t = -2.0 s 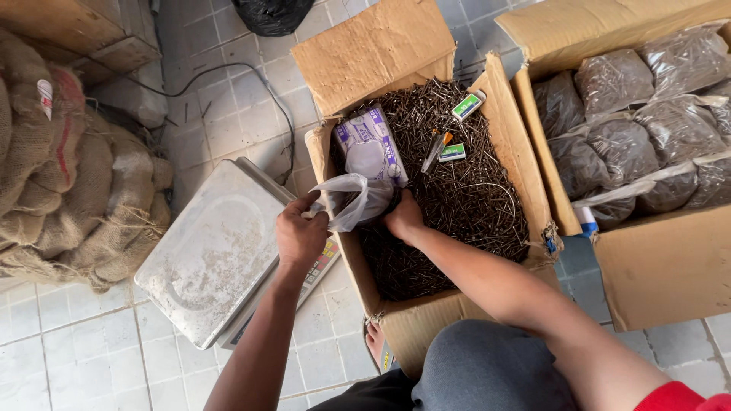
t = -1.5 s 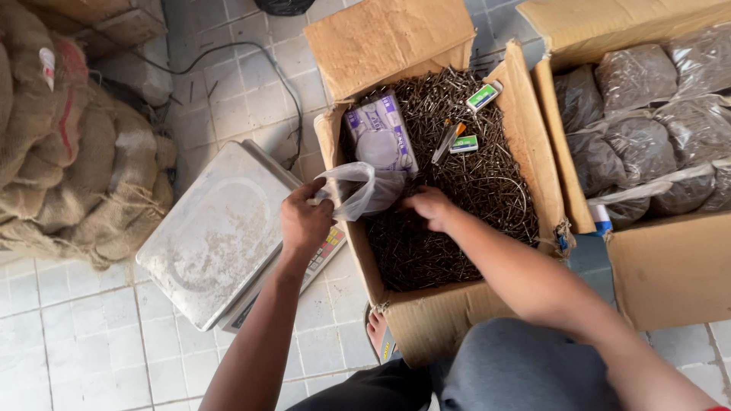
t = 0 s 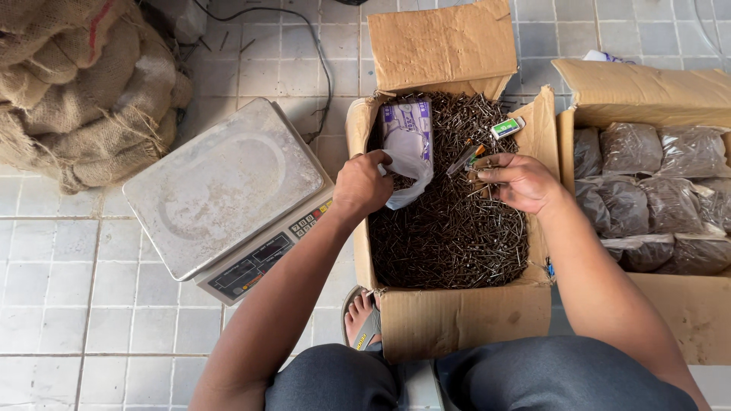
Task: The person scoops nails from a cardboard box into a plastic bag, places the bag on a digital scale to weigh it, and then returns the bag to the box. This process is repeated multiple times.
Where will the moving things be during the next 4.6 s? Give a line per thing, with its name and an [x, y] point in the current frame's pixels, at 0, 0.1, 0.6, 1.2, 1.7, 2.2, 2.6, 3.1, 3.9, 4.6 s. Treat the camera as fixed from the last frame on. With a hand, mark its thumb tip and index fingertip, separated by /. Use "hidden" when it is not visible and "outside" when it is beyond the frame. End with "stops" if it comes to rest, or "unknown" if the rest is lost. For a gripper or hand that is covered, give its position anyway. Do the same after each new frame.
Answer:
clear plastic bag: [407, 178] [406, 179] [422, 183] [422, 182] [410, 184] stops
handful of nails: [484, 180] [484, 177] [483, 167] [469, 162] [408, 170] hidden hidden hidden hidden hidden
left hand: [385, 179]/[390, 165] [386, 178]/[390, 163] [401, 183]/[410, 163] [406, 185]/[408, 158] [405, 189]/[402, 159] [393, 182]/[389, 156] [393, 179]/[389, 160] [391, 181]/[388, 163] [393, 178]/[391, 166] [388, 184]/[391, 174]
right hand: [483, 176]/[478, 165] [484, 173]/[481, 161] [488, 167]/[481, 154] [477, 162]/[468, 148] [410, 175]/[400, 157] [453, 184]/[448, 175] [431, 224]/[429, 196] [422, 230]/[419, 212] [458, 208]/[451, 195] [469, 191]/[469, 176]

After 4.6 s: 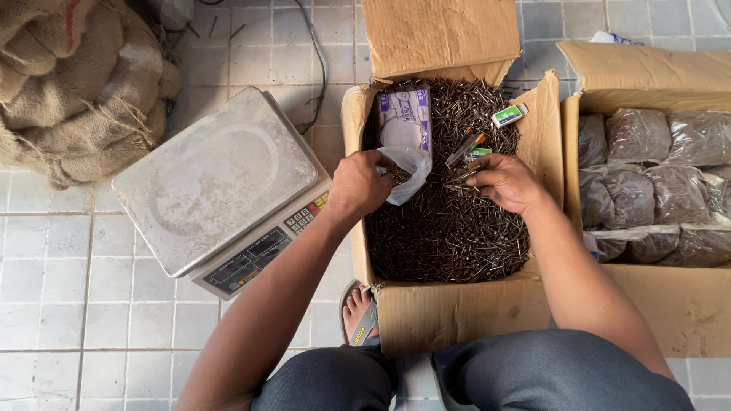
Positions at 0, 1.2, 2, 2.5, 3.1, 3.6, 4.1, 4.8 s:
clear plastic bag: [404, 175] [409, 175] [400, 181] [406, 171] [414, 160] [401, 159] stops
handful of nails: [466, 179] [466, 156] [404, 163] hidden hidden hidden hidden hidden
left hand: [386, 177]/[390, 166] [391, 182]/[388, 156] [391, 182]/[386, 154] [384, 171]/[389, 153] [393, 159]/[405, 143] [374, 157]/[382, 138] [377, 160]/[384, 139] [372, 163]/[377, 141]
right hand: [471, 183]/[471, 167] [477, 161]/[474, 141] [408, 154]/[396, 152] [426, 167]/[424, 176] [442, 160]/[433, 168] [402, 206]/[424, 193] [379, 206]/[399, 190] [386, 203]/[400, 194]

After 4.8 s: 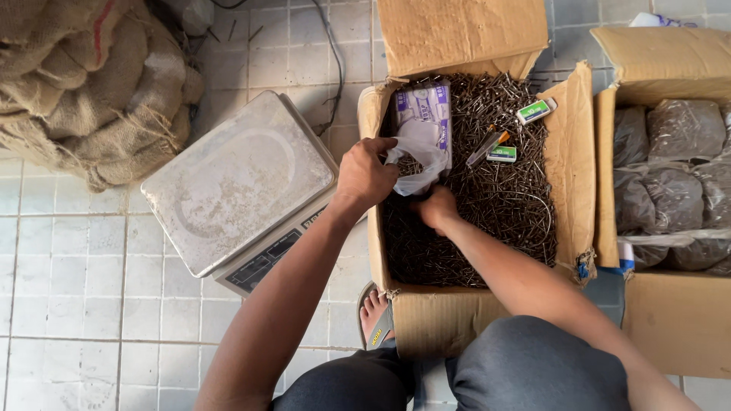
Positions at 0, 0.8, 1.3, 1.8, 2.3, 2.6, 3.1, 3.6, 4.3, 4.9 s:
clear plastic bag: [417, 167] [430, 173] [430, 173] [430, 174] [431, 177] [418, 181] [410, 182] [416, 183] [420, 175] [407, 170]
handful of nails: hidden [479, 204] [495, 190] [499, 182] [472, 167] [413, 166] [413, 175] hidden hidden hidden
left hand: [388, 169]/[394, 145] [411, 172]/[417, 152] [411, 175]/[412, 154] [413, 178]/[410, 151] [406, 180]/[411, 150] [406, 173]/[401, 148] [411, 171]/[402, 149] [399, 182]/[402, 151] [390, 181]/[404, 156] [374, 171]/[380, 145]
right hand: [405, 205]/[419, 195] [465, 206]/[473, 190] [484, 194]/[492, 175] [495, 182]/[501, 166] [469, 168]/[469, 150] [408, 170]/[406, 160] [421, 177]/[411, 177] [419, 161]/[419, 157] [440, 169]/[438, 173] [431, 224]/[444, 195]

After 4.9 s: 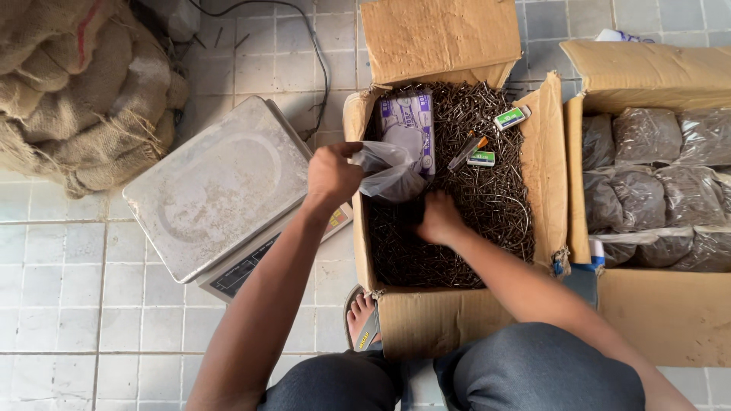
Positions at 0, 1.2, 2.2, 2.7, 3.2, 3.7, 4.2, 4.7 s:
clear plastic bag: [391, 174] [407, 176] [410, 179] [411, 179] [411, 178] [410, 180] [410, 177] [392, 185]
handful of nails: hidden hidden [439, 209] [462, 195] [473, 186] [469, 189] [464, 170] [391, 177]
left hand: [359, 175]/[365, 149] [390, 188]/[390, 162] [383, 182]/[393, 167] [385, 186]/[391, 166] [386, 186]/[390, 166] [384, 186]/[389, 165] [388, 187]/[393, 159] [385, 184]/[381, 158]
right hand: [415, 228]/[428, 200] [400, 240]/[405, 224] [437, 215]/[433, 198] [457, 196]/[457, 179] [469, 185]/[469, 168] [464, 189]/[463, 175] [468, 170]/[466, 154] [394, 187]/[381, 179]

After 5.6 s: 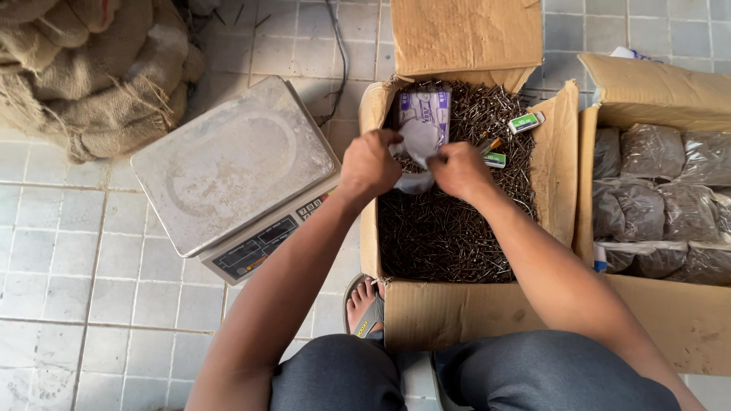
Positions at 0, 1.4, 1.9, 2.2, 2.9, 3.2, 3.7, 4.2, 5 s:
clear plastic bag: [416, 160] [410, 165] [411, 167] [413, 165] [415, 166] [417, 168] [418, 166] [419, 169] [409, 177]
handful of nails: hidden hidden hidden hidden hidden [423, 215] [447, 194] [470, 169] [409, 166]
left hand: [394, 163]/[405, 143] [387, 164]/[390, 140] [385, 165]/[391, 141] [388, 164]/[393, 140] [394, 165]/[397, 141] [395, 169]/[399, 147] [398, 170]/[399, 147] [400, 179]/[400, 149] [406, 176]/[399, 147]
right hand: [430, 165]/[427, 174] [394, 227]/[422, 199] [397, 235]/[417, 224] [396, 234]/[411, 225] [412, 237]/[419, 230] [423, 228]/[419, 211] [449, 202]/[447, 188] [466, 181]/[467, 163] [410, 172]/[400, 165]

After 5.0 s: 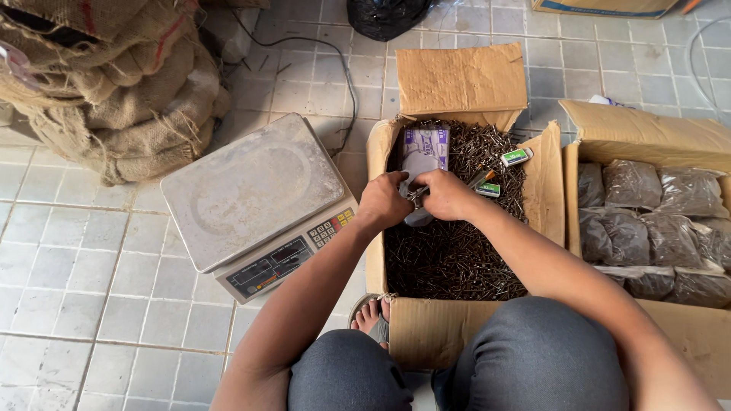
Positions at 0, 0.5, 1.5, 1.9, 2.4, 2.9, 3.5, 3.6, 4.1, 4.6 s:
clear plastic bag: [416, 203] [423, 199] [440, 201] [437, 199] [418, 199] [413, 198] stops
left hand: [413, 201]/[406, 177] [404, 195]/[411, 179] [420, 188]/[432, 180] [422, 193]/[426, 183] [391, 189]/[402, 176] [382, 190]/[393, 178] stops
right hand: [416, 198]/[407, 192] [439, 196]/[440, 197] [468, 196]/[465, 202] [459, 199]/[455, 202] [437, 244]/[447, 217] [433, 247]/[437, 218] [435, 247]/[433, 219] [434, 245]/[434, 219] [438, 240]/[435, 220] [452, 234]/[450, 221]

